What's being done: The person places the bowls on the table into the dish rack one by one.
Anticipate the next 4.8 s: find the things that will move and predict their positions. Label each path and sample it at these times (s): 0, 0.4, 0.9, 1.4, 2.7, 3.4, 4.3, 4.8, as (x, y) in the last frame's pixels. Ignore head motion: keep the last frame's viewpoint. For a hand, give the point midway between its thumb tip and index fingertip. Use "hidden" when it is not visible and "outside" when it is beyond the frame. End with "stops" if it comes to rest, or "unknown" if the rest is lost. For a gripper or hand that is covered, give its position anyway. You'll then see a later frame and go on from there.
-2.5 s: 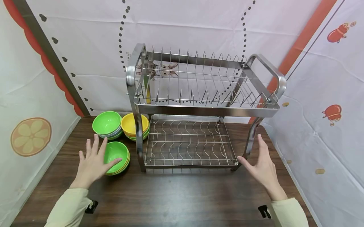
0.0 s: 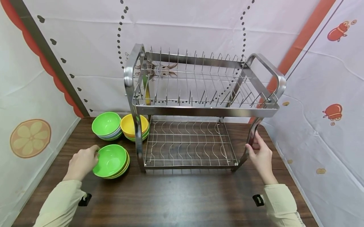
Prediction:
green plastic bowl: (110, 161) (107, 162) (114, 169) (128, 174) (162, 168) (174, 163) (177, 160) (180, 154)
left hand: (95, 152) (94, 153) (101, 157) (114, 162) (146, 155) (157, 151) (160, 150) (155, 138)
right hand: (250, 139) (250, 138) (250, 139) (250, 139) (250, 138) (197, 156) (177, 182) (181, 174)

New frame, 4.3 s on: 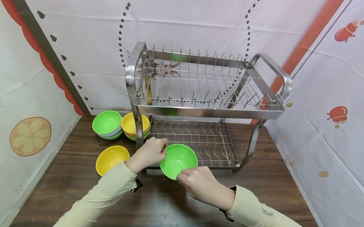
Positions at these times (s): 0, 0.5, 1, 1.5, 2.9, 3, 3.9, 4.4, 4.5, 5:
green plastic bowl: (179, 161) (182, 155) (184, 152) (179, 142) (168, 115) (167, 115) (163, 123) stops
left hand: (161, 151) (156, 138) (135, 129) stops
right hand: (178, 184) (182, 176) (185, 172) (178, 156) (174, 114) (173, 115) (170, 121) (172, 118) stops

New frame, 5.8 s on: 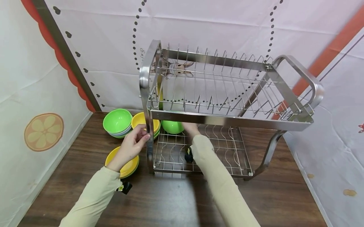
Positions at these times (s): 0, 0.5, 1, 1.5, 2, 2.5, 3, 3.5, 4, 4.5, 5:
left hand: (147, 132) (147, 132) (147, 132) (147, 132) (148, 132) (147, 132) (147, 132) (137, 130) (109, 138) (110, 150) (110, 152)
right hand: (179, 117) (176, 125) (200, 143) (260, 150) (274, 151) (267, 153) stops

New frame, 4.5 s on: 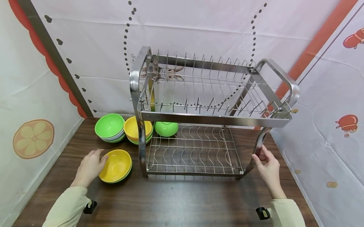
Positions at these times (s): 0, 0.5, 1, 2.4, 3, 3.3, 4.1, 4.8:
yellow plastic bowl: (115, 166) (115, 166) (115, 166) (114, 169) (126, 181) (136, 183) (162, 184) (176, 174)
left hand: (102, 154) (102, 156) (103, 156) (103, 157) (118, 165) (127, 168) (152, 167) (163, 161)
right hand: (255, 150) (255, 150) (255, 150) (255, 150) (255, 150) (255, 150) (255, 151) (204, 161)

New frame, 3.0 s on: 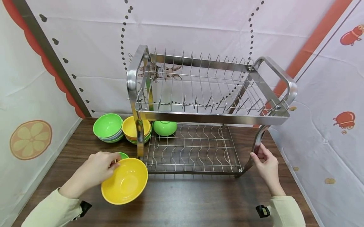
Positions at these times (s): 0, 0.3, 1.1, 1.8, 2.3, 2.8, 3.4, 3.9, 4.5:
yellow plastic bowl: (125, 181) (134, 183) (161, 183) (174, 174) (175, 171) (176, 171) (189, 146) (191, 133) (190, 121)
left hand: (116, 165) (125, 167) (151, 167) (162, 160) (161, 159) (162, 158) (129, 123) (136, 130) (137, 131)
right hand: (254, 149) (253, 149) (254, 149) (202, 160) (176, 188) (182, 189) (188, 163) (192, 142) (195, 120)

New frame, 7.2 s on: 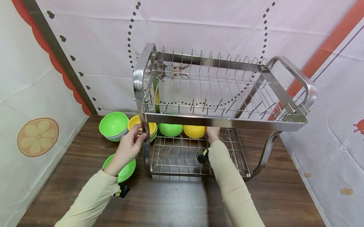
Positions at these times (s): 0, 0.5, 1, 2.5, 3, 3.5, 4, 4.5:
left hand: (143, 131) (143, 131) (143, 131) (136, 129) (104, 142) (104, 157) (104, 160) (103, 161)
right hand: (207, 121) (205, 120) (229, 137) (267, 151) stops

